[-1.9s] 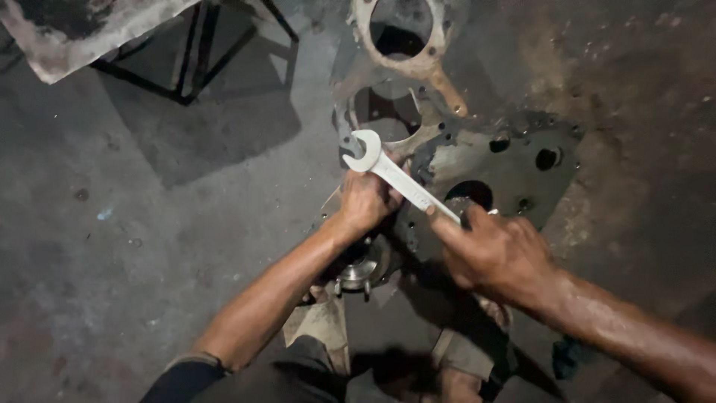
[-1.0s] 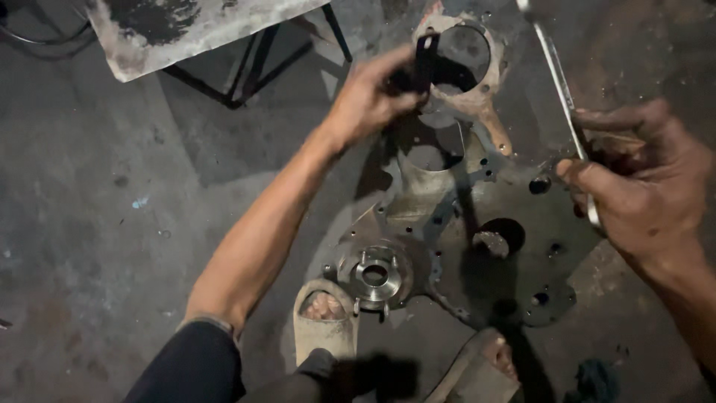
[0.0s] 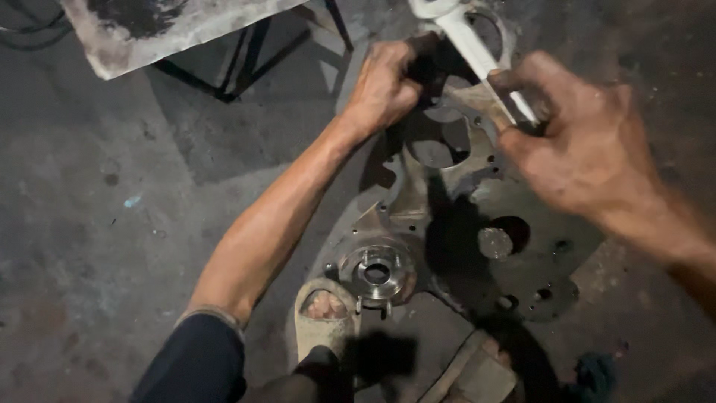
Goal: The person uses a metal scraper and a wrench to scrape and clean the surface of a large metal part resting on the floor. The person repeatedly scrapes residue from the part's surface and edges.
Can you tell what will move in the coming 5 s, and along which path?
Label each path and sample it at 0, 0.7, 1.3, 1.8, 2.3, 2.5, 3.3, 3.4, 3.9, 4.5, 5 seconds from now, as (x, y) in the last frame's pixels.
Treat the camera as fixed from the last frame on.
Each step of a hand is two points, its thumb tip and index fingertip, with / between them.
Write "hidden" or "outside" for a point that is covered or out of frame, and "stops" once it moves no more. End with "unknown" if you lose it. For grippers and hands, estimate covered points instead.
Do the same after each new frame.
silver open-end wrench: (483, 65) (587, 43) (483, 51) (478, 54) (542, 46) (577, 35) (432, 79) (453, 63) (451, 72) (468, 67) (458, 65)
dark flat scraper blade: (434, 62) (446, 37) (446, 65) (446, 72) (444, 68) (436, 67) (442, 80) (442, 82) (448, 103) (455, 96) (457, 97)
left hand: (415, 73)/(437, 40) (437, 64)/(439, 35) (421, 79)/(437, 37) (419, 90)/(436, 55) (434, 95)/(439, 66) (440, 85)/(430, 61) (458, 96)/(452, 76) (451, 105)/(445, 86) (453, 114)/(451, 91) (460, 118)/(455, 93) (466, 112)/(465, 93)
right hand: (524, 110)/(525, 71) (586, 80)/(609, 40) (532, 111)/(528, 70) (506, 108)/(513, 64) (545, 93)/(543, 43) (581, 84)/(582, 26) (495, 136)/(477, 103) (476, 150)/(467, 117) (504, 174)/(483, 141) (494, 155)/(490, 132) (499, 150)/(495, 128)

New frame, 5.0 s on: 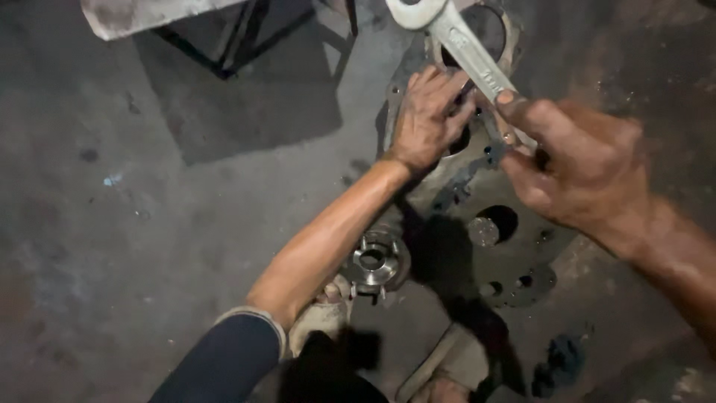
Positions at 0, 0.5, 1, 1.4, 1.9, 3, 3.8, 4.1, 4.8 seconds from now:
silver open-end wrench: (475, 62) (482, 67) (477, 87) (503, 59) (524, 69) (618, 105) (519, 45) (485, 61) (505, 64)
dark flat scraper blade: (463, 94) (467, 101) (474, 97) (478, 94) (469, 100) (446, 57) (461, 61) (448, 75) (446, 69)
left hand: (471, 109)/(472, 91) (467, 115)/(469, 87) (478, 104)/(478, 76) (477, 119)/(478, 89) (466, 123)/(466, 103) (434, 80)/(445, 40) (433, 84)/(438, 63) (426, 86)/(437, 64) (417, 80)/(443, 55)
right hand: (507, 144)/(507, 123) (508, 139)/(505, 113) (527, 147)/(526, 127) (522, 143)/(520, 124) (525, 138)/(534, 107) (655, 182)/(653, 134) (509, 103)/(516, 70) (487, 132)/(496, 92) (500, 148)/(503, 116)

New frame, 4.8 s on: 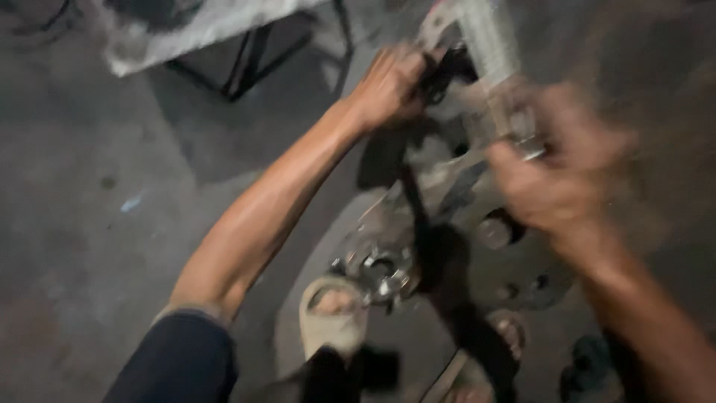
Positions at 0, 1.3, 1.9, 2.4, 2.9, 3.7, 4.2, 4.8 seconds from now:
silver open-end wrench: (498, 62) (477, 67) (476, 77) (515, 76) (494, 84) (503, 73) (457, 71) (453, 71)
dark flat scraper blade: (443, 73) (440, 79) (441, 81) (446, 88) (440, 81) (429, 63) (430, 86) (427, 83)
left hand: (415, 86)/(439, 60) (415, 99)/(420, 83) (422, 100)/(427, 82) (417, 110)/(424, 97) (429, 111)/(445, 74) (427, 82)/(426, 63) (414, 101)/(421, 76) (408, 100)/(420, 76)
right hand: (501, 143)/(501, 112) (506, 136)/(512, 100) (512, 142)/(510, 112) (502, 149)/(509, 120) (501, 150)/(522, 113) (523, 126)/(536, 61) (489, 143)/(479, 108) (489, 143)/(482, 97)

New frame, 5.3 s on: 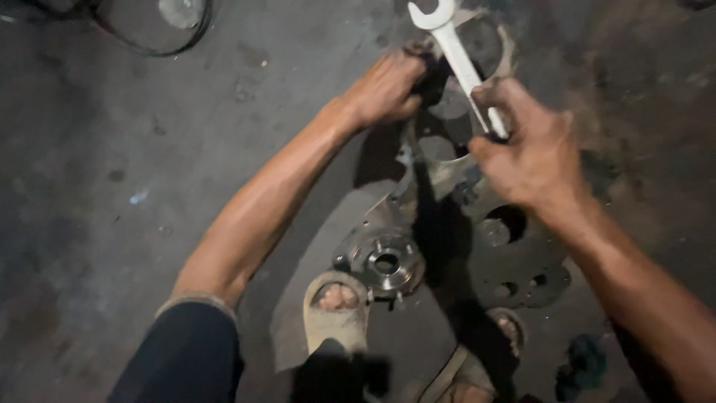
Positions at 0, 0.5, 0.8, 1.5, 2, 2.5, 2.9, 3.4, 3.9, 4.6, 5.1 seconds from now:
silver open-end wrench: (463, 69) (497, 56) (509, 52) (520, 58) (505, 69) (488, 70) (489, 70) (452, 83) (444, 90) (447, 97) (516, 89)
dark flat scraper blade: (433, 81) (429, 77) (438, 58) (435, 79) (427, 90) (430, 91) (420, 91) (420, 96) (410, 100) (417, 103) (405, 100)
left hand: (410, 99)/(414, 83) (422, 97)/(430, 75) (412, 74)/(439, 55) (404, 103)/(418, 76) (410, 109)/(418, 87) (400, 105)/(409, 88) (392, 105)/(418, 74) (398, 102)/(403, 85) (389, 111)/(403, 91) (390, 117)/(399, 104) (380, 116)/(408, 78)
right hand: (488, 141)/(489, 99) (515, 120)/(517, 90) (537, 110)/(531, 71) (509, 100)/(516, 67) (504, 115)/(508, 78) (494, 132)/(500, 94) (500, 132)/(505, 104) (469, 153)/(473, 107) (467, 148)/(469, 104) (467, 155)/(473, 120) (510, 144)/(522, 113)

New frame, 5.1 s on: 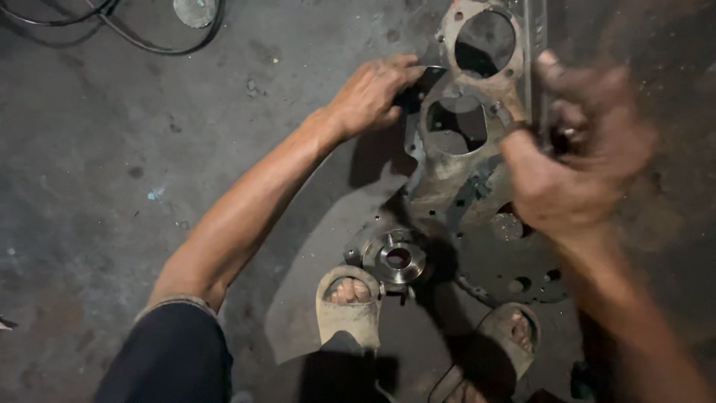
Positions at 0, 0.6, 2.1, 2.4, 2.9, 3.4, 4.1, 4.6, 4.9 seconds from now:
silver open-end wrench: (537, 69) (491, 77) (461, 78) (485, 63) (458, 74) (452, 85) (535, 73) (520, 90) (503, 79)
dark flat scraper blade: (418, 87) (429, 82) (425, 95) (427, 87) (427, 93) (422, 100) (395, 45) (422, 81) (438, 79)
left hand: (393, 104)/(423, 65) (401, 110)/(413, 84) (405, 104)/(415, 85) (402, 108)/(417, 81) (404, 103)/(406, 90) (407, 111)/(410, 98) (418, 80)/(414, 79) (421, 93)/(428, 77) (415, 92)/(428, 69)
right hand: (530, 126)/(543, 94) (475, 140)/(483, 99) (473, 147)/(479, 107) (480, 137)/(493, 90) (477, 134)/(485, 93) (468, 144)/(477, 103) (543, 132)/(554, 111) (534, 146)/(542, 127) (520, 137)/(521, 114)

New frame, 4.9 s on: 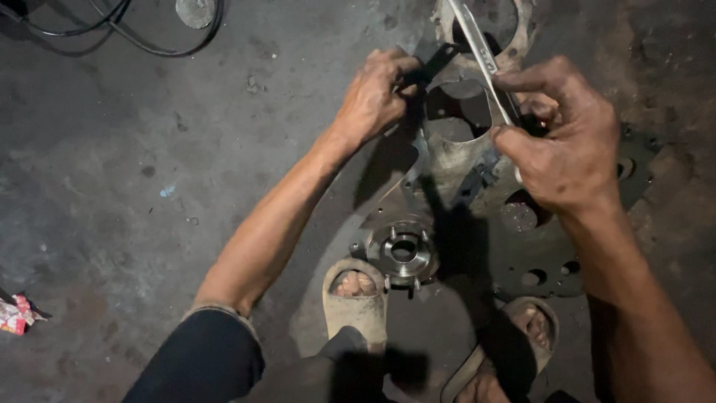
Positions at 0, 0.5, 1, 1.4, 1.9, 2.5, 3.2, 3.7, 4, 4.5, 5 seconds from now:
silver open-end wrench: (484, 62) (448, 64) (445, 67) (449, 58) (443, 44) (478, 32) (443, 44) (493, 34) (514, 38) (438, 57) (446, 63)
dark flat scraper blade: (428, 69) (414, 69) (417, 78) (416, 81) (413, 75) (427, 69) (418, 84) (406, 65) (416, 80) (415, 98) (421, 87)
left hand: (407, 85)/(418, 60) (397, 85)/(401, 64) (394, 99)/(394, 73) (389, 106)/(397, 82) (390, 101)/(398, 75) (399, 107)/(401, 82) (407, 105)/(407, 81) (408, 100)/(408, 93) (406, 100)/(409, 88) (398, 112)/(404, 86) (405, 105)/(413, 80)
right hand: (508, 121)/(506, 98) (491, 118)/(481, 84) (469, 126)/(465, 85) (469, 126)/(468, 86) (462, 109)/(462, 68) (471, 85)/(472, 53) (473, 110)/(469, 77) (511, 78)/(507, 49) (510, 66)/(506, 14) (469, 123)/(471, 77) (482, 125)/(480, 83)

